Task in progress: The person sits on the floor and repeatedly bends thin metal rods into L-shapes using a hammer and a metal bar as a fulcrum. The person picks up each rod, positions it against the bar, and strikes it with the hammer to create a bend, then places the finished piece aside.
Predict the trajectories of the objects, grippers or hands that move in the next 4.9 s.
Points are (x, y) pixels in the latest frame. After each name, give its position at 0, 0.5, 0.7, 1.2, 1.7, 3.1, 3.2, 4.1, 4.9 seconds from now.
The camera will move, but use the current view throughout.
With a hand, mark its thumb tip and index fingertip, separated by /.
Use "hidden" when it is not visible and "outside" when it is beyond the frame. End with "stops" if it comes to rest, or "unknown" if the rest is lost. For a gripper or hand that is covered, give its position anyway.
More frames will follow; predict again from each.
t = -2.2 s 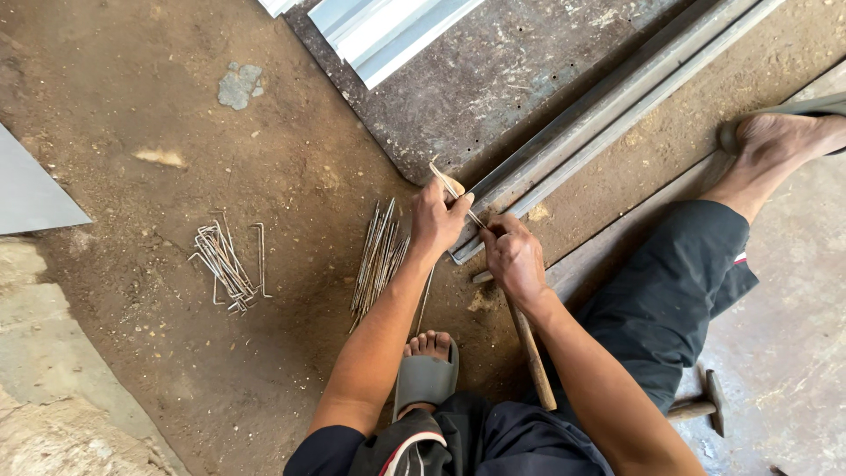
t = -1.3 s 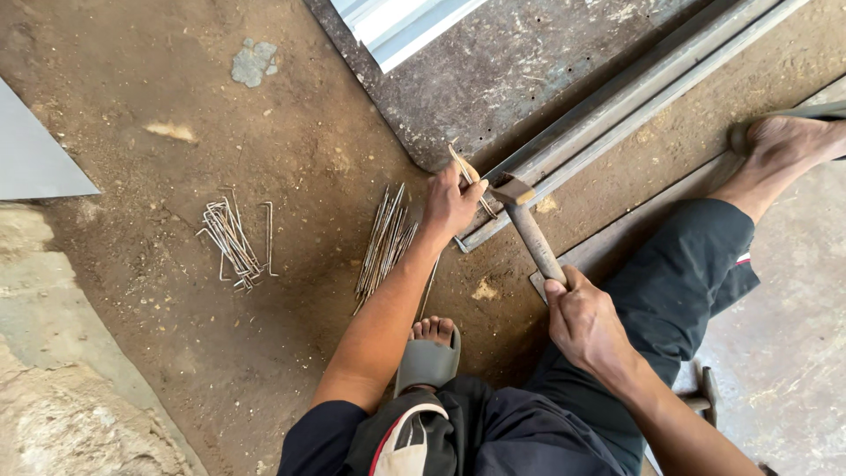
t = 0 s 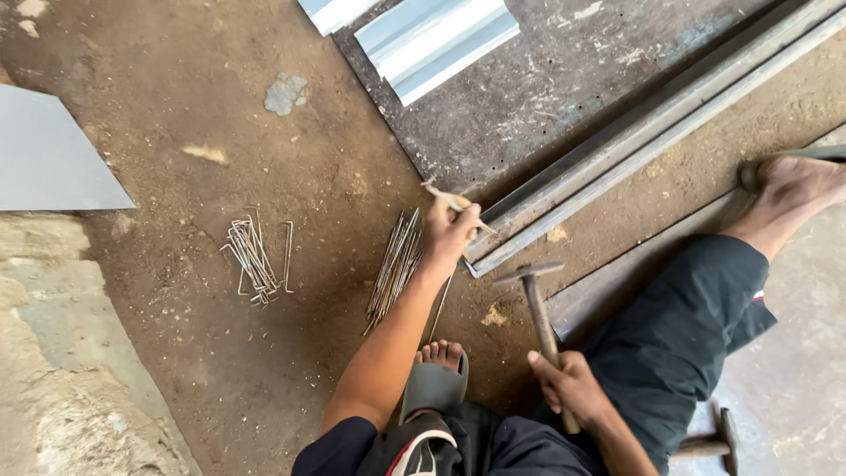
wooden-handled hammer: (542, 328) (541, 334) (542, 338) (531, 335) (525, 332) (527, 338) (527, 338) (555, 309) (579, 306)
thin metal rods: (457, 205) (255, 254) hidden hidden hidden hidden hidden hidden hidden
thin metal rods: hidden hidden hidden hidden hidden (481, 262) (485, 264) (472, 203) (478, 200)
left hand: (477, 207)/(469, 207) (278, 240)/(267, 239) (332, 256)/(307, 242) (392, 266)/(386, 265) (388, 277)/(377, 271) (481, 242)/(482, 242) (487, 251)/(490, 253) (480, 197)/(473, 197) (487, 195)/(479, 196)
right hand: (534, 353)/(549, 383) (524, 362)/(546, 383) (522, 366)/(547, 387) (512, 359)/(537, 381) (505, 355)/(531, 372) (515, 329)/(500, 312) (516, 327)/(506, 310) (552, 343)/(555, 361) (577, 320)/(574, 335)

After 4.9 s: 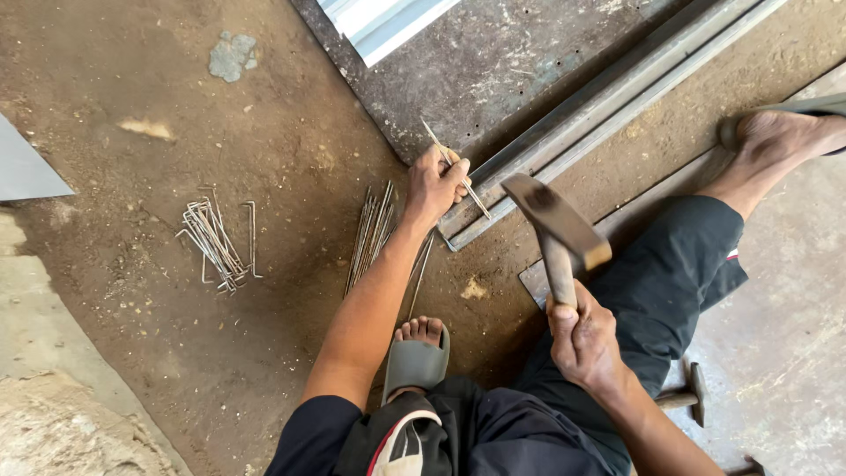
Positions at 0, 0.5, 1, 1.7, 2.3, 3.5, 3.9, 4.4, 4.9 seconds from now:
wooden-handled hammer: (560, 275) (529, 242) (555, 270) (517, 244) (518, 314) (518, 314) (518, 314) (536, 270) (522, 248)
thin metal rods: (456, 169) (456, 169) (459, 171) (453, 169) (411, 189) (453, 248) (438, 213) (451, 181) (456, 179)
left hand: (465, 163)/(456, 165) (468, 165)/(456, 168) (469, 166)/(457, 169) (468, 167)/(455, 167) (422, 177)/(414, 186) (451, 227)/(452, 230) (440, 199)/(440, 203) (456, 170)/(449, 170) (461, 166)/(452, 167)
right hand: (558, 289)/(555, 304) (540, 287)/(549, 303) (548, 286)/(550, 290) (534, 280)/(546, 304) (492, 269)/(499, 250) (484, 304)/(472, 299) (497, 298)/(509, 279) (530, 301)/(541, 326) (534, 288)/(542, 306)

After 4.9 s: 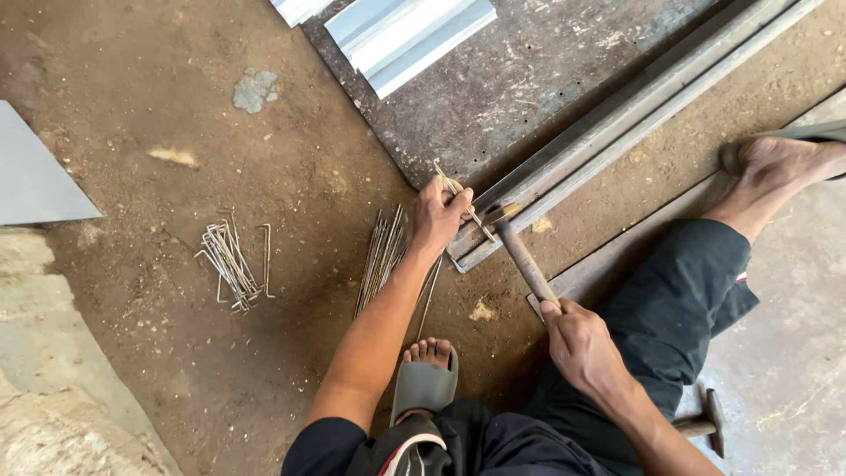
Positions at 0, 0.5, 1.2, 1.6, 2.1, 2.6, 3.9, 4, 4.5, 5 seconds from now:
wooden-handled hammer: (530, 270) (562, 293) (530, 271) (529, 263) (524, 264) (520, 328) (518, 327) (517, 325) (521, 331) (516, 334)
thin metal rods: (464, 202) (467, 200) (467, 200) (465, 199) (461, 198) (412, 193) hidden hidden hidden hidden
thin metal rods: hidden hidden hidden hidden hidden hidden hidden hidden (385, 245) (468, 263)
left hand: (469, 189)/(460, 191) (473, 191)/(461, 195) (475, 191)/(458, 183) (477, 193)/(460, 186) (474, 191)/(461, 195) (412, 178)/(415, 190) (373, 262)/(368, 262) (369, 263)/(365, 260) (394, 255)/(402, 255) (466, 269)/(475, 263)
right hand: (543, 310)/(551, 327) (555, 309)/(558, 313) (542, 309)/(547, 317) (543, 303)/(553, 318) (539, 297)/(555, 320) (507, 353)/(527, 376) (503, 352)/(532, 369) (501, 350)/(530, 364) (504, 328)/(518, 331) (477, 310)/(469, 324)

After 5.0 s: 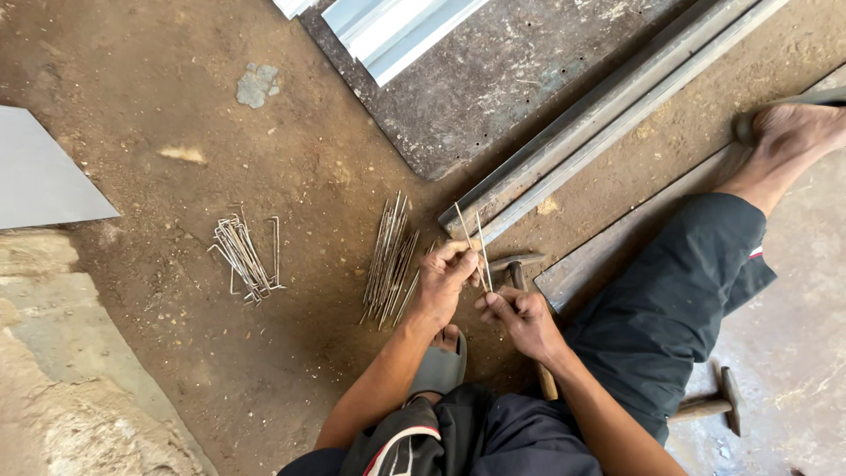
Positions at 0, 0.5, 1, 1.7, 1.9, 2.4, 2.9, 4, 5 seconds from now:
wooden-handled hammer: (529, 317) (529, 317) (529, 317) (555, 282) (544, 257) (563, 283) (543, 249) (530, 259) (527, 319)
thin metal rods: (477, 250) (462, 254) (442, 214) (467, 188) (471, 188) (468, 186) (469, 186) (465, 188) (480, 245)
left hand: (476, 255)/(484, 249) (463, 244)/(466, 243) (448, 208)/(450, 211) (474, 182)/(473, 184) (477, 182)/(475, 183) (474, 181)/(469, 185) (477, 186)/(468, 187) (474, 191)/(467, 193) (467, 246)/(458, 236)
right hand: (488, 297)/(480, 310) (495, 306)/(487, 305) (517, 306)/(532, 310) (566, 307)/(563, 325) (552, 297)/(565, 319) (564, 295)/(565, 289) (553, 292)/(558, 305) (546, 301)/(553, 306) (527, 259)/(522, 262)

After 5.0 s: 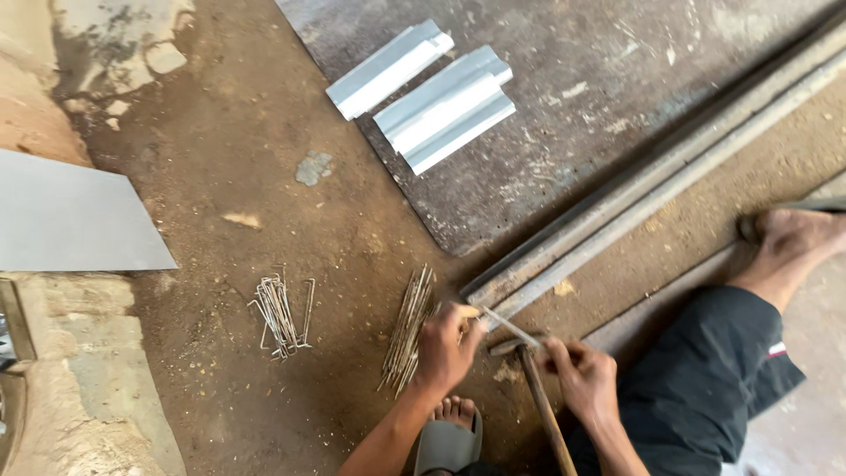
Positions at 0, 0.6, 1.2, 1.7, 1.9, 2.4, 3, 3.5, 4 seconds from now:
wooden-handled hammer: (543, 405) (543, 405) (543, 405) (566, 376) (567, 350) (586, 358) (573, 337) (547, 333) (557, 345)
thin metal rods: (500, 321) (513, 343) (500, 338) (488, 273) stops
left hand: (487, 322)/(479, 311) (514, 328)/(515, 327) (497, 320)/(497, 329) (491, 260)/(487, 261) (494, 262)/(489, 262) (498, 264)/(493, 265) (496, 264)/(487, 265) stops
right hand: (547, 340)/(542, 343) (528, 372)/(524, 388) (535, 407)/(541, 387) (566, 410)/(574, 422) (579, 388)/(584, 414) (587, 382)/(588, 384) (581, 375)/(582, 384) (563, 378)/(579, 392) (563, 375)/(578, 394)

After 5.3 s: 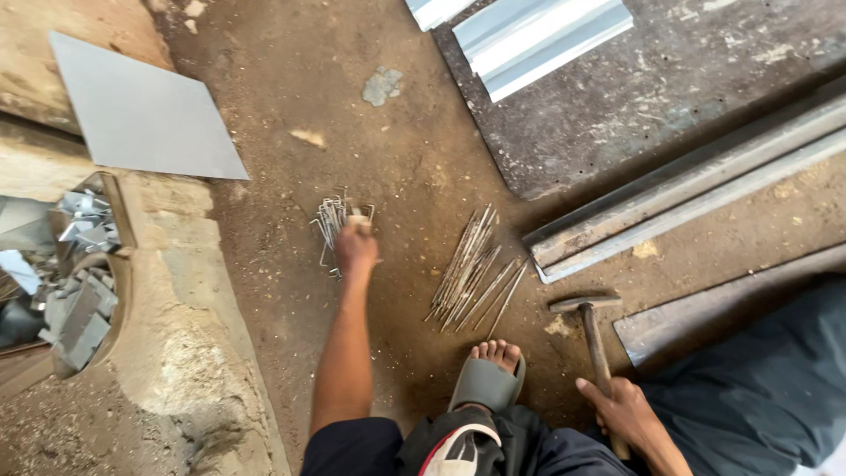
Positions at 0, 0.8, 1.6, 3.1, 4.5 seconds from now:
thin metal rods: hidden hidden hidden (544, 252) (538, 208)
left hand: (366, 218)/(359, 217) (458, 259)/(452, 255) (452, 261)/(445, 256) (546, 255)/(550, 247) (542, 200)/(540, 199)
right hand: (580, 382)/(602, 411) (571, 370)/(597, 399) (570, 368)/(600, 395) (557, 296)/(551, 323) (579, 352)/(582, 377)

